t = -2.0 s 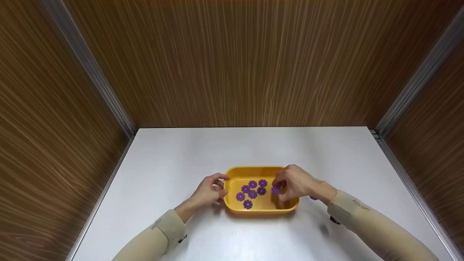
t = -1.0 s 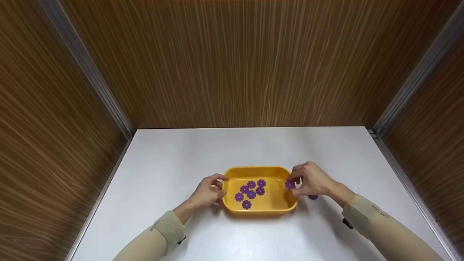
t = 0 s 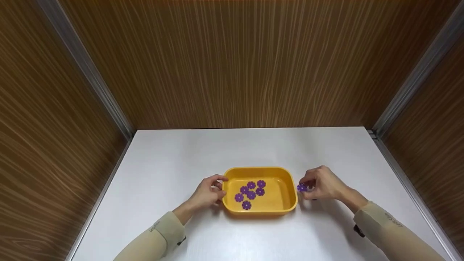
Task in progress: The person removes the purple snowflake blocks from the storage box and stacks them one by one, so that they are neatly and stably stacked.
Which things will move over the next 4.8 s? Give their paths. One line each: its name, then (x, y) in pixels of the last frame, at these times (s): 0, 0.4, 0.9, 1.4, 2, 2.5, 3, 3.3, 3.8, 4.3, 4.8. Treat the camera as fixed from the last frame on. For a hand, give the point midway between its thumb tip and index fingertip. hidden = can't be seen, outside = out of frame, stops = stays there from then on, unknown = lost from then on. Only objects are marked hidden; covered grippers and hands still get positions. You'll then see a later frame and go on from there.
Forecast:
purple snowflake block: (302, 188) (311, 190) (313, 193) (313, 193) (313, 193) (312, 196) (312, 196) (312, 196) hidden hidden hidden
right hand: (305, 188) (313, 190) (314, 195) (314, 195) (314, 195) (309, 185) (289, 180) (278, 179) (267, 182) (264, 185) (266, 188)

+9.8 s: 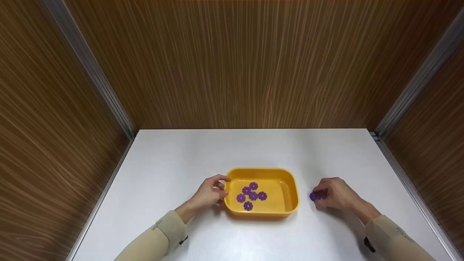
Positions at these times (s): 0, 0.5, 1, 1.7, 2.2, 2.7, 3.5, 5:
right hand: (318, 197) (316, 196) (316, 196) (300, 185) (284, 185) (272, 189) (264, 195) (269, 194)

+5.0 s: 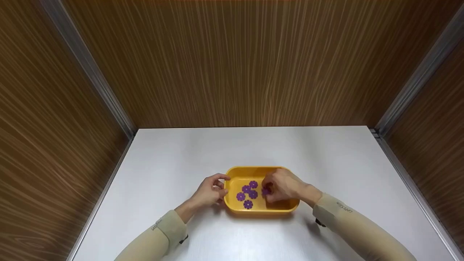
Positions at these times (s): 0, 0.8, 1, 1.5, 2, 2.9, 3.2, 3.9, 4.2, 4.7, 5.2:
purple snowflake block: (266, 192) (275, 189) (277, 187) (285, 185) (294, 184) (311, 188) (315, 191) (315, 192) (315, 193) (315, 193) hidden
right hand: (269, 192) (278, 188) (280, 187) (288, 186) (297, 185) (313, 187) (316, 190) (318, 193) (316, 194) (316, 193) (302, 183)

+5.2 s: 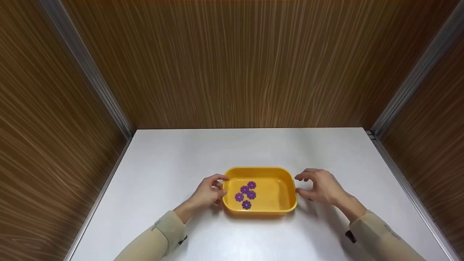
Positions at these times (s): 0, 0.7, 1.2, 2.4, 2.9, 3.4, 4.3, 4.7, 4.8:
purple snowflake block: (251, 195) (251, 195) (251, 195) (251, 196) (253, 198) (257, 195) (268, 190) (276, 187) (278, 186)
right hand: (300, 183) (273, 187) (260, 190) (254, 196) (254, 199) (256, 195) (270, 190) (278, 187) (281, 186)

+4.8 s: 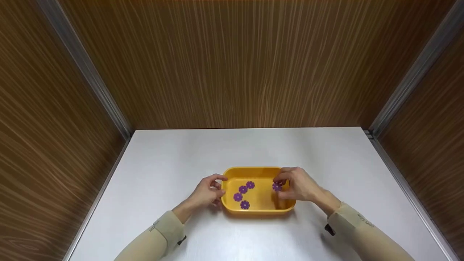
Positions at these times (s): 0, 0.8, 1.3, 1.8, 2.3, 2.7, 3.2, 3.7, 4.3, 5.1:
purple snowflake block: (277, 186) (290, 184) (297, 186) (304, 188) (310, 190) (313, 192) (312, 192) (311, 193) (311, 194) hidden
right hand: (279, 186) (293, 184) (298, 186) (305, 187) (311, 189) (314, 191) (314, 193) (313, 193) (311, 191) (288, 181)

